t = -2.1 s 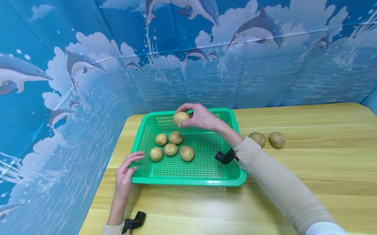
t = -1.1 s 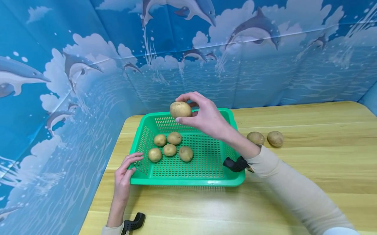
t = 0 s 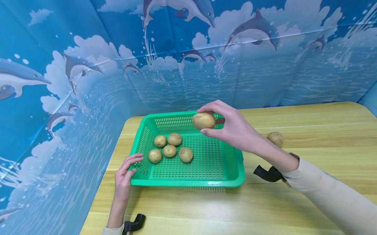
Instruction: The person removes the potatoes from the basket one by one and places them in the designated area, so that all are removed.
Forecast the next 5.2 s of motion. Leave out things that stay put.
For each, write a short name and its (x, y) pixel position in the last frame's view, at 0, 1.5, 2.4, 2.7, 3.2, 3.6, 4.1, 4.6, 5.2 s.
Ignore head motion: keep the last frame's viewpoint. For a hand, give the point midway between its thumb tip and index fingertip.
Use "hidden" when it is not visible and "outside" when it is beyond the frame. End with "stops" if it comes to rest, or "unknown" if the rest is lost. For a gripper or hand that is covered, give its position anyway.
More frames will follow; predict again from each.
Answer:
large oval potato: (204, 121) (241, 138) (265, 139) (274, 139) (283, 141) (287, 144) (292, 144) stops
right hand: (205, 123) (245, 135) (270, 135) (278, 135) (287, 137) (291, 140) (296, 140) (300, 139) (299, 138)

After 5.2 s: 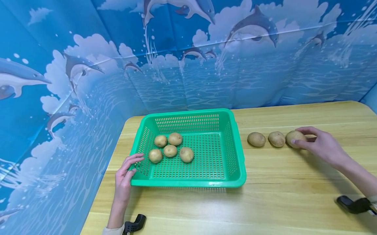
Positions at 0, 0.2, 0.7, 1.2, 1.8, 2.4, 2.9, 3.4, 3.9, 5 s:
right hand: (300, 135) (300, 135) (301, 134) (305, 133) (298, 132) (271, 138) (249, 135) (227, 137) (208, 139) (182, 138)

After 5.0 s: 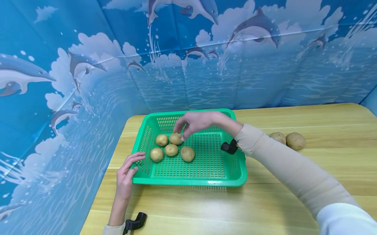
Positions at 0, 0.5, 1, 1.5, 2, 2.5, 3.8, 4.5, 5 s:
plump yellow-brown potato: (187, 154) (187, 154) (187, 154) (187, 154) (188, 155) (187, 154) (176, 131) (177, 121) (186, 121)
right hand: (184, 137) (188, 144) (190, 149) (190, 153) (192, 155) (191, 153) (181, 132) (182, 123) (191, 124)

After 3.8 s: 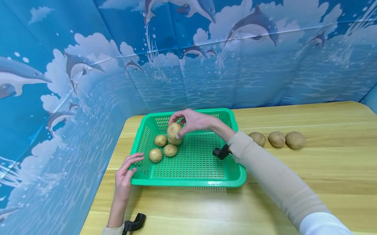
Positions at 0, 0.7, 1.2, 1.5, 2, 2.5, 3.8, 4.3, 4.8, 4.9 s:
plump yellow-brown potato: (174, 131) (175, 121) (184, 122) (194, 124) (212, 129) (232, 137) (284, 146) (300, 145) (313, 142) (316, 141)
right hand: (179, 132) (180, 123) (189, 124) (199, 126) (217, 132) (237, 138) (289, 145) (304, 145) (318, 142) (320, 141)

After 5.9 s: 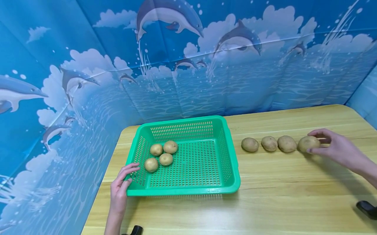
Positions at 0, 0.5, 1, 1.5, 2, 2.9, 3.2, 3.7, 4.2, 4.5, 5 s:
plump yellow-brown potato: (309, 144) (305, 143) (306, 140) (304, 142) (303, 139) stops
right hand: (312, 142) (308, 138) (306, 140) (304, 141) (306, 140) (284, 136) (271, 138) (249, 136) (227, 139) (215, 141) (191, 136)

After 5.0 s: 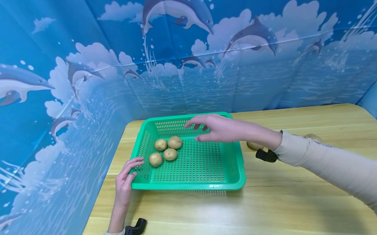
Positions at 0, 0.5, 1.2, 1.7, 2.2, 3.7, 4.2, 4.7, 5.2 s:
round tan potato: (175, 143) (175, 143) (175, 143) (175, 143) (174, 143) (170, 137) (166, 128) (167, 122) (168, 120)
right hand: (196, 134) (181, 128) (174, 134) (175, 140) (177, 143) (174, 140) (170, 130) (170, 122) (171, 121)

